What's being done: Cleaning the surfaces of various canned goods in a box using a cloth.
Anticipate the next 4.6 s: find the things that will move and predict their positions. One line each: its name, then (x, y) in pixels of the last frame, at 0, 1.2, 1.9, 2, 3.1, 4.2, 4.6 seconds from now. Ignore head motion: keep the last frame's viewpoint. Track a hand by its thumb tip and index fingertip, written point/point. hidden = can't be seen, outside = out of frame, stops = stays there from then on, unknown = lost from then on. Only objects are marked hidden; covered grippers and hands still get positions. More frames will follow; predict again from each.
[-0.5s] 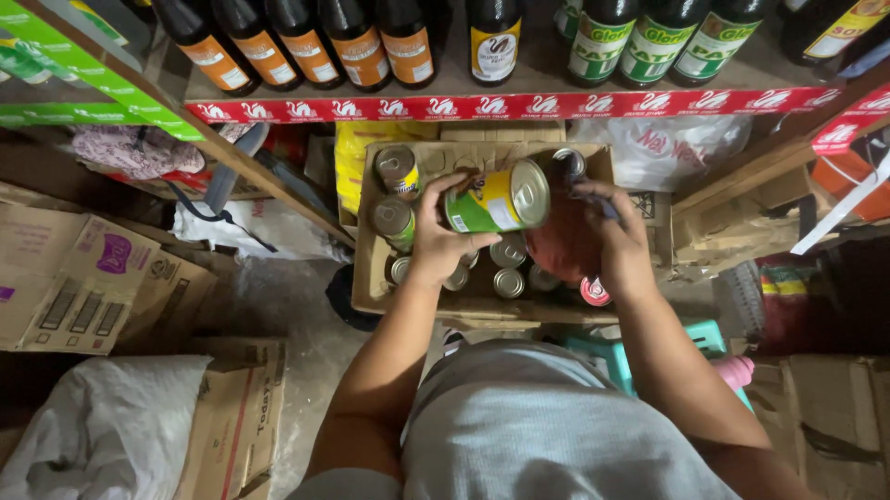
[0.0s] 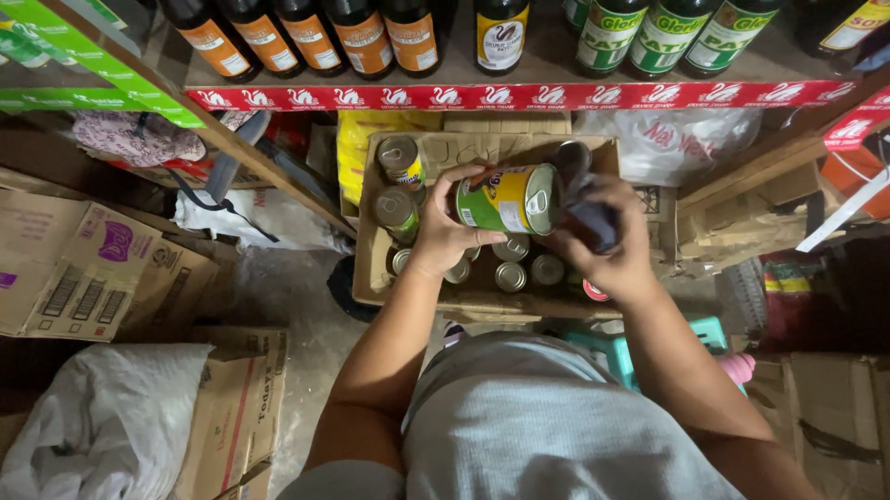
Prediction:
green and yellow labeled can: (506, 199) (480, 187) (480, 205) (479, 207) (551, 282) (540, 281) (540, 281)
orange and dark blue cloth: (590, 217) (576, 211) (498, 222) (518, 241) (638, 218) (605, 204) (534, 249)
small can with yellowish label: hidden hidden hidden hidden hidden (470, 246) (512, 218)
left hand: (501, 240)/(481, 170) (486, 195)/(480, 181) (464, 179)/(506, 193) (461, 182)/(499, 195) (540, 304)/(544, 259) (474, 273)/(467, 229) (531, 244)/(525, 187)
right hand: (564, 235)/(593, 196) (609, 198)/(593, 164) (522, 257)/(493, 239) (534, 252)/(508, 245) (664, 210)/(667, 203) (683, 177)/(619, 157) (539, 192)/(513, 199)

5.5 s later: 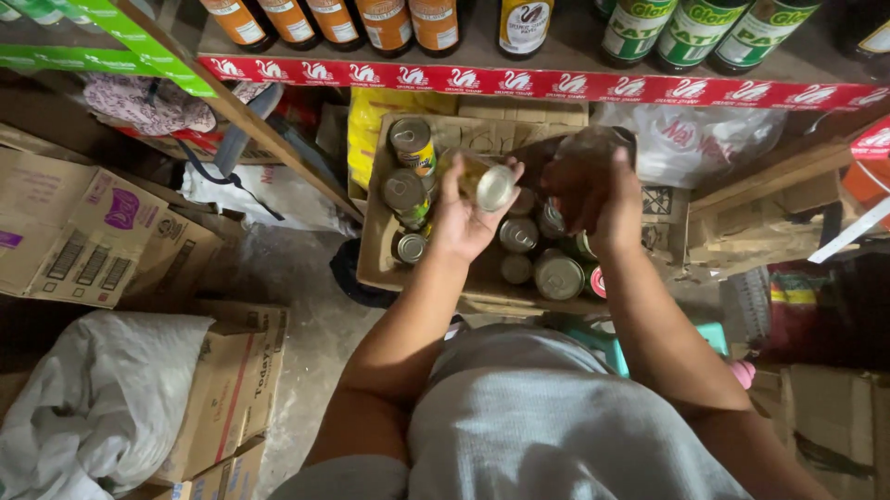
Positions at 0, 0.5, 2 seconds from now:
orange and dark blue cloth: (581, 174) (523, 179) (534, 215)
small can with yellowish label: (487, 185) (492, 187) (506, 215)
left hand: (461, 159)/(494, 156) (463, 164)/(507, 171) (544, 222)/(530, 182)
right hand: (619, 151)/(583, 146) (541, 215)/(541, 169) (513, 237)/(539, 149)

